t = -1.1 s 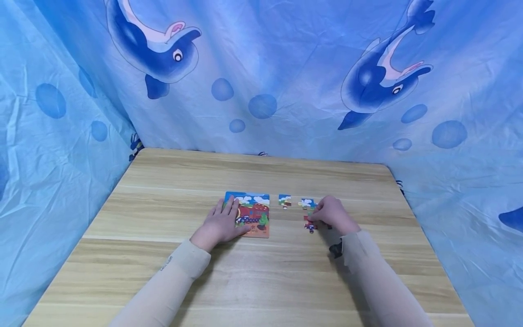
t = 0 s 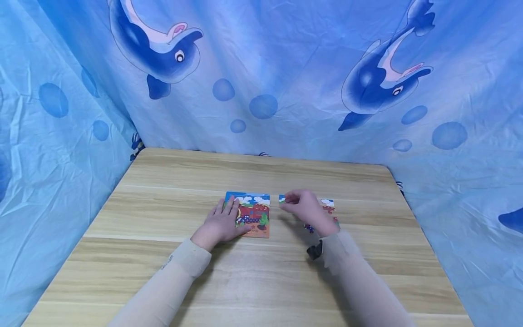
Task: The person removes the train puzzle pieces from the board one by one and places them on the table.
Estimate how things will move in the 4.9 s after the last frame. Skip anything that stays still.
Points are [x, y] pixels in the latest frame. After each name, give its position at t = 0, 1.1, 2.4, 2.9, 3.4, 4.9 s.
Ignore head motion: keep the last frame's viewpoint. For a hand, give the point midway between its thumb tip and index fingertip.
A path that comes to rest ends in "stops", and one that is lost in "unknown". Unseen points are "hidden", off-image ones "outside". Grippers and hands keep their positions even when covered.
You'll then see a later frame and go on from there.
train face puzzle piece: [239, 214] [239, 214] [232, 213] [231, 211] [234, 208] [285, 216]
left hand: [240, 214] [239, 213] [227, 210] stops
right hand: [277, 203] [247, 209] [230, 211] [230, 210] [233, 207] [285, 215]

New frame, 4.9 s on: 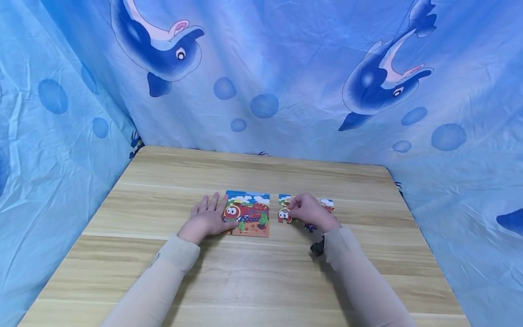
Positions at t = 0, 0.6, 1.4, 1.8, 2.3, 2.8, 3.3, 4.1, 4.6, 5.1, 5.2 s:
orange corner puzzle piece with rock: [262, 228] [262, 228] [262, 228] [262, 228] [262, 227] [262, 227] [263, 226] [259, 226] [276, 222] [302, 224] [306, 225]
right hand: [285, 214] [281, 217] [275, 213] [261, 218] [252, 227] [252, 227] [251, 228] [252, 219] [271, 215] [297, 216] [302, 217]

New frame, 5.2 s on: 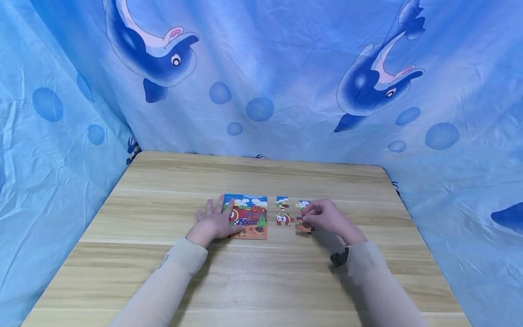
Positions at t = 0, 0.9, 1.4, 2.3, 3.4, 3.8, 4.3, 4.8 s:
orange corner puzzle piece with rock: [303, 226] [334, 240] stops
right hand: [299, 218] [331, 236] [333, 237] [300, 218] [244, 223] [237, 230] [236, 236] [236, 236]

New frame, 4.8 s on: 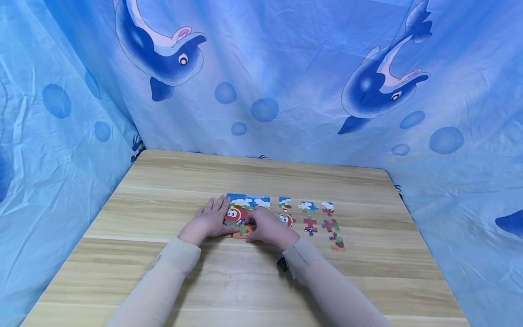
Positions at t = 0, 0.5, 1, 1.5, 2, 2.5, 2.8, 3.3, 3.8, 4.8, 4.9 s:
orange edge puzzle piece with wheels and cactus: [247, 231] [247, 230] [248, 230] [252, 224] [276, 222] [305, 234] [309, 240] [309, 240] [309, 241] [313, 243] [313, 243]
right hand: [239, 235] [241, 234] [241, 231] [248, 222] [276, 221] [306, 233] [310, 240] [310, 242] [310, 243] [296, 226] [290, 223]

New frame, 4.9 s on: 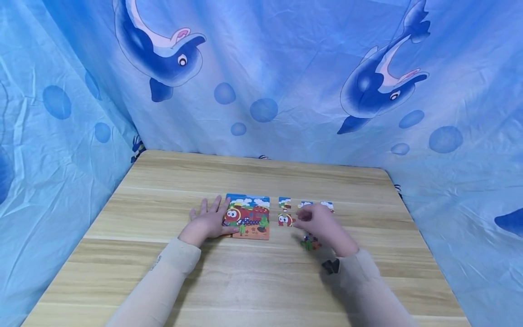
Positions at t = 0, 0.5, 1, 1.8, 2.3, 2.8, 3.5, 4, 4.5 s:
orange corner puzzle piece with green bush: [232, 230] [232, 230] [232, 230] [232, 230] [232, 228] [232, 228] [233, 227] [257, 223] [287, 235]
right hand: [290, 222] [260, 218] [241, 220] [229, 232] [228, 231] [231, 227] [232, 223] [256, 217] [286, 231]

